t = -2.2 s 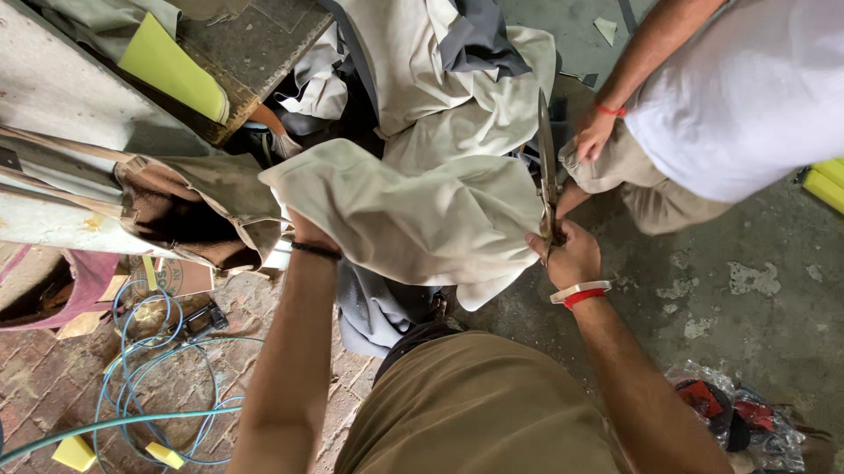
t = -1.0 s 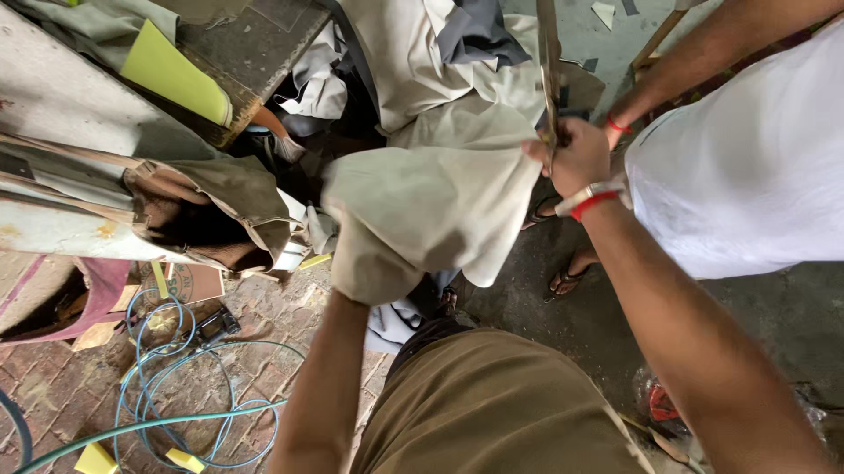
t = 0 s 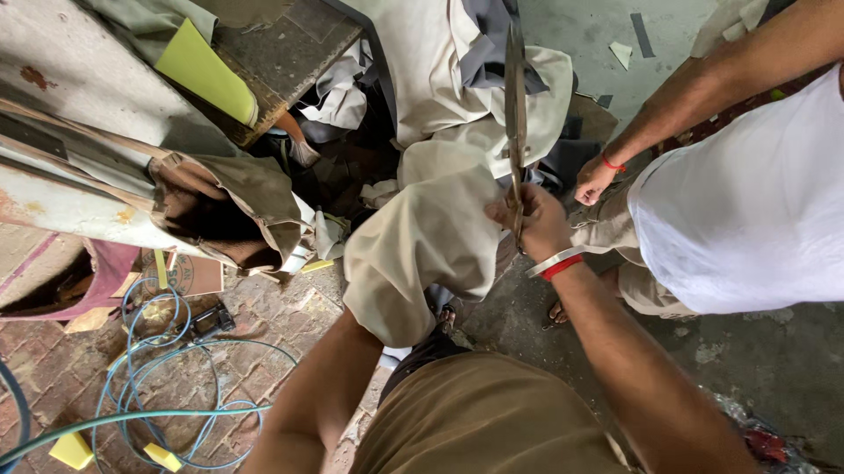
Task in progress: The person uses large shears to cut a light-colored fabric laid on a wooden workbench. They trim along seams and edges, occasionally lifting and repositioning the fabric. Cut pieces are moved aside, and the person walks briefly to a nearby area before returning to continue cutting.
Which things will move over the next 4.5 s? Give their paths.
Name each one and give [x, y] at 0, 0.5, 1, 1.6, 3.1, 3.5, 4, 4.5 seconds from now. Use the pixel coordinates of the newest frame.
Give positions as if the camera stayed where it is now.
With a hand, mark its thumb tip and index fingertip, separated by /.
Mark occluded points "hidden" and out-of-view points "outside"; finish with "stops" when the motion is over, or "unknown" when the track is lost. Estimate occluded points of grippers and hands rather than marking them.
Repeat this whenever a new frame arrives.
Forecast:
light beige fabric piece: [422, 244] [429, 251] [430, 248] [433, 243] [457, 255] [437, 244] [445, 246] [423, 255]
large metal shears: [516, 145] [575, 120] [577, 143] [583, 153] [571, 192] [585, 154] [574, 170] [600, 200]
left hand: [415, 202]/[448, 198] [325, 268]/[351, 264] [299, 233]/[309, 232] [297, 224]/[306, 220] [360, 260]/[372, 260] [315, 256]/[337, 247] [388, 204]/[404, 213] [320, 198]/[345, 195]
right hand: [489, 209]/[504, 201] [536, 179]/[547, 176] [543, 195]/[552, 193] [547, 199]/[557, 199] [542, 231]/[551, 229] [551, 209]/[557, 207] [546, 228]/[555, 218] [566, 246]/[574, 242]

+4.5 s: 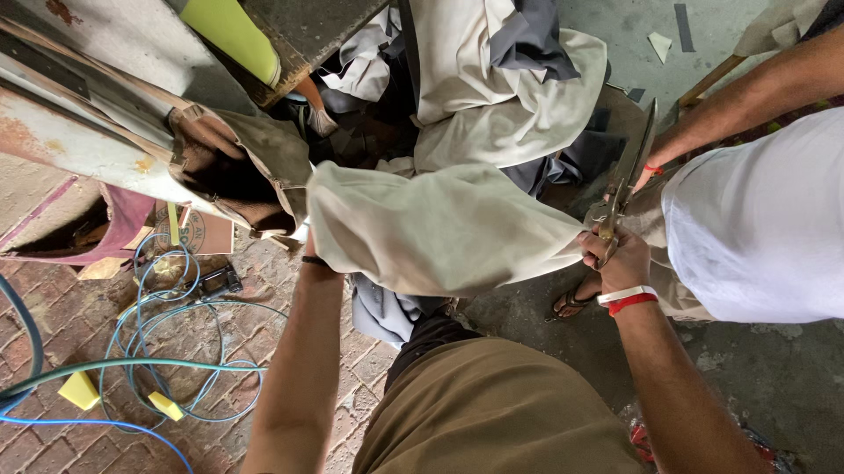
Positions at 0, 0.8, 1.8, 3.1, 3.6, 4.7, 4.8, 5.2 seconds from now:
light beige fabric piece: [435, 230] [416, 261] [440, 248] [434, 216] [438, 224] [465, 244] [473, 256] [532, 359]
large metal shears: [624, 191] [595, 199] [552, 241] [513, 293] [523, 277] [566, 330] [574, 349] [581, 436]
left hand: [336, 160]/[361, 161] [408, 232]/[427, 235] [426, 195]/[446, 196] [466, 191]/[465, 162] [459, 202]/[457, 174] [483, 231]/[489, 215] [490, 249]/[497, 234] [551, 363]/[563, 343]
right hand: [582, 236]/[591, 232] [558, 255]/[567, 249] [533, 291]/[535, 293] [517, 349]/[518, 355] [520, 330]/[528, 344] [534, 383]/[537, 391] [538, 395]/[540, 401] [534, 469]/outside

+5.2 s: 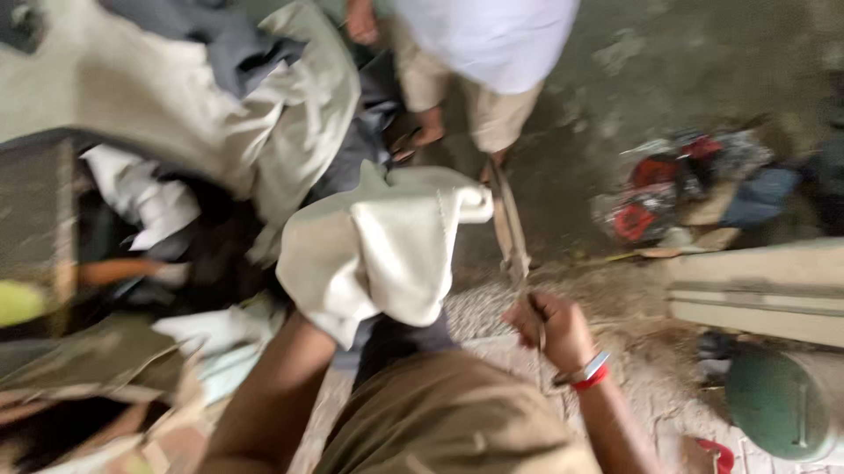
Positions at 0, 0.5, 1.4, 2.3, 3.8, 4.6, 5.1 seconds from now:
light beige fabric piece: [376, 248] [647, 438] outside outside outside outside outside
large metal shears: [514, 257] outside outside outside outside outside outside
left hand: [383, 233]/[389, 211] [679, 448]/[686, 411] outside outside outside outside outside
right hand: [509, 316]/[516, 321] outside outside outside outside outside outside

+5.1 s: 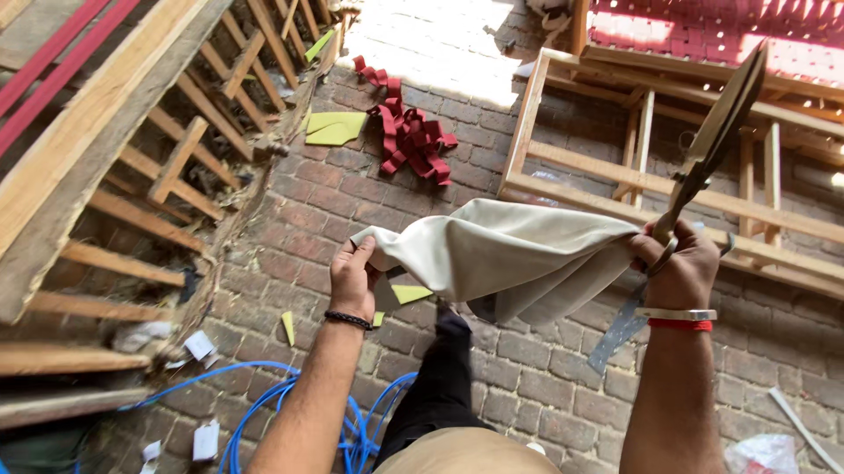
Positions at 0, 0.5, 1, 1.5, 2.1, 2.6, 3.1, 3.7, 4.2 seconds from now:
light beige fabric piece: [508, 257] [508, 171] [486, 82] outside outside outside outside outside outside
large metal shears: [695, 171] [664, 53] outside outside outside outside outside outside outside
left hand: [366, 240]/[373, 235] [378, 115]/[384, 111] [374, 13]/[375, 12] outside outside outside unknown
right hand: [636, 235]/[647, 228] [617, 118]/[627, 111] outside outside outside outside outside outside outside

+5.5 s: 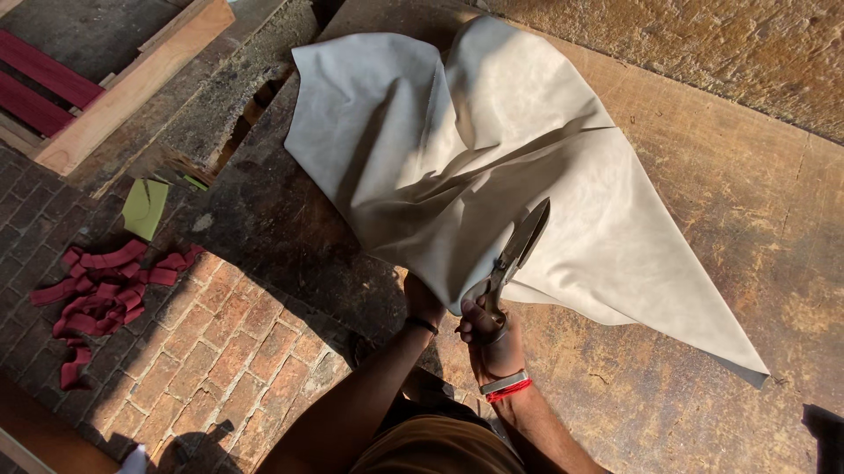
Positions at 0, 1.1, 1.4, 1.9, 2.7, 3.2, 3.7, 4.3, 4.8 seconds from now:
light beige fabric piece: [494, 178] [470, 264] [469, 271] [468, 280] [467, 273] [467, 268] [465, 269] [464, 269] [463, 262]
large metal shears: [506, 266] [479, 452] outside [449, 456] [449, 434] [450, 424] [451, 412] [443, 379] [437, 367]
left hand: [456, 270]/[443, 258] [396, 398]/[388, 394] [428, 382]/[427, 385] [428, 408]/[432, 408] [432, 414]/[435, 414] [435, 423]/[435, 423] [428, 435]/[427, 437] [425, 441]/[420, 446] [419, 447]/[411, 448]
right hand: [471, 303]/[475, 300] outside outside outside outside [438, 460]/outside [440, 447]/[447, 468] [433, 412]/[443, 432] [426, 393]/[437, 412]

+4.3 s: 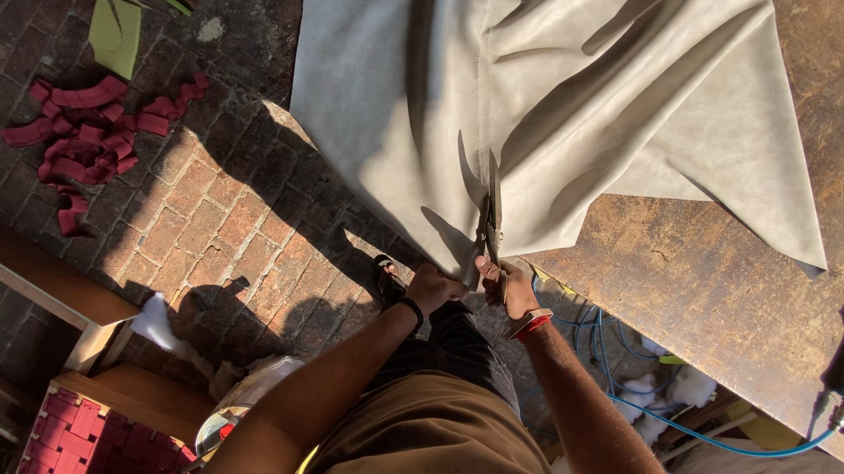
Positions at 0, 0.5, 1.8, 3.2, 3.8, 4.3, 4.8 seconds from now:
light beige fabric piece: [527, 112] [529, 103] [531, 70] [546, 23] [538, 40] stops
large metal shears: [492, 230] [486, 219] [477, 169] [474, 114] [480, 124] [482, 119] [483, 96]
left hand: [463, 290]/[457, 294] [457, 295]/[449, 295] [441, 299]/[435, 297] [410, 164]/[408, 158] [452, 121]/[462, 67] [445, 127]/[454, 85] [438, 127]/[448, 94]
right hand: [481, 261]/[485, 282] [473, 243]/[479, 264] [464, 191]/[464, 210] [458, 138]/[461, 160] [461, 147]/[459, 169] [463, 140]/[459, 166] [465, 117]/[462, 145]

